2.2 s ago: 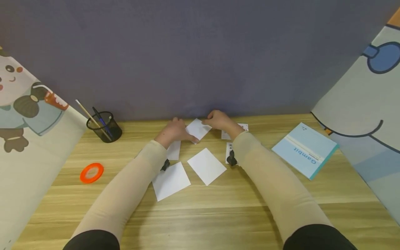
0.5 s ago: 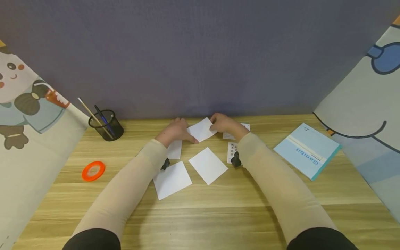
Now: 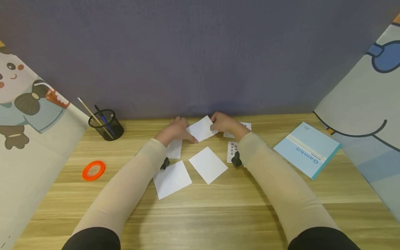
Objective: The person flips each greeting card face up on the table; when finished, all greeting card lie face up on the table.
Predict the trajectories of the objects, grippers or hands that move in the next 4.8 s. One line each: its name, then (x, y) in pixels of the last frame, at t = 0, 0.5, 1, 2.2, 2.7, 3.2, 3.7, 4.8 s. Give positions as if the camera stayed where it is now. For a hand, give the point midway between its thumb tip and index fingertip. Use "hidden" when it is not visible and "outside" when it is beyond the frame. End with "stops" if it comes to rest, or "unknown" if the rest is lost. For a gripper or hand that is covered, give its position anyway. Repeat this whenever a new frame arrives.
white greeting card with pink blossoms: (202, 129) (202, 128) (202, 127) (202, 118) (202, 115) (202, 113) (205, 112) (205, 118)
left hand: (194, 134) (193, 133) (193, 127) (192, 115) (192, 113) (193, 114) (194, 116) (194, 124)
right hand: (213, 125) (214, 124) (215, 122) (215, 117) (216, 108) (221, 105) (217, 107) (217, 118)

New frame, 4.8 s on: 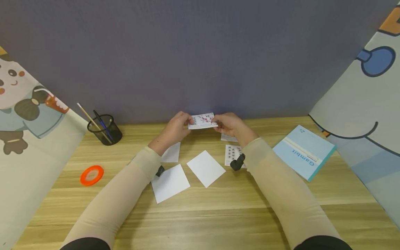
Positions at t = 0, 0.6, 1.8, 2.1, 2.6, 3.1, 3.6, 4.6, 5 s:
white greeting card with pink blossoms: (202, 122) (201, 125) (199, 132) (200, 133) (199, 134) (197, 133) (201, 132) stops
left hand: (192, 128) (194, 122) (188, 129) (189, 129) (189, 130) (189, 131) (187, 126) (168, 142) (162, 148)
right hand: (214, 121) (212, 123) (211, 129) (213, 130) (211, 133) (209, 133) (203, 130) (183, 139) (181, 149)

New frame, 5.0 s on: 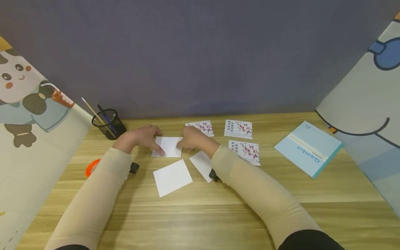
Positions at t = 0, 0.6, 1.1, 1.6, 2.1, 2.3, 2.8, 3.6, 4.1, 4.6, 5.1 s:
white greeting card with pink blossoms: (167, 147) (166, 147) (166, 146) (166, 146) (167, 145) (167, 145) (167, 144) (171, 139) (173, 133) (172, 126) (173, 118)
left hand: (164, 144) (161, 146) (161, 146) (161, 145) (161, 142) (161, 141) (161, 140) (160, 134) (161, 128) (160, 124) (162, 121)
right hand: (182, 145) (179, 147) (179, 145) (180, 143) (181, 137) (182, 135) (183, 132) (183, 129) (186, 124) (187, 120) (189, 114)

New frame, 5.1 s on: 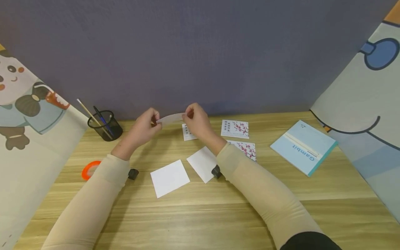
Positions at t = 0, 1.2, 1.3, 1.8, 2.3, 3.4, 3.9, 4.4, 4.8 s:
white greeting card with pink blossoms: (171, 118) (172, 118) (172, 119) (173, 122) (173, 123) (165, 130) (164, 139) stops
left hand: (159, 122) (162, 127) (161, 128) (159, 129) (163, 128) (159, 124) (158, 133) (157, 138) (158, 139)
right hand: (186, 114) (188, 111) (187, 113) (187, 118) (187, 121) (179, 127) (177, 135) stops

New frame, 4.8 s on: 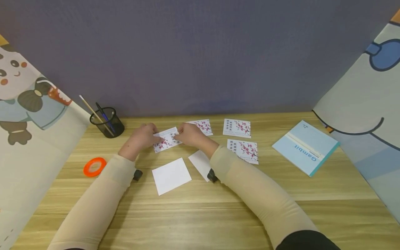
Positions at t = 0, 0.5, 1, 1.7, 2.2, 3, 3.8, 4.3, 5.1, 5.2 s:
white greeting card with pink blossoms: (202, 164) (202, 164) (202, 164) (202, 164) (202, 164) (211, 164) (212, 163) (211, 161) (209, 157) (210, 156)
left hand: (160, 137) (160, 136) (170, 133) (200, 156) (205, 162) (205, 164) (205, 162) (203, 159) (199, 149) (198, 147)
right hand: (177, 134) (178, 135) (191, 132) (208, 146) (210, 151) (209, 153) (209, 152) (209, 151) (209, 145) (209, 143)

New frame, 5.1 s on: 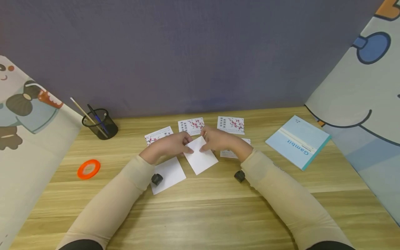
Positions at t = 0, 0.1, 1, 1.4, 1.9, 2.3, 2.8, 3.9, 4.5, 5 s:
white greeting card with pink blossoms: (200, 155) (200, 153) (201, 138) (199, 129) (201, 124) (201, 126) (201, 128) (201, 129) (201, 132) (200, 143)
left hand: (193, 148) (192, 146) (189, 136) (188, 131) (188, 131) (188, 132) (187, 134) (188, 129) (190, 126) (192, 138)
right hand: (202, 143) (203, 141) (200, 121) (209, 116) (214, 114) (211, 117) (209, 122) (212, 121) (210, 123) (207, 133)

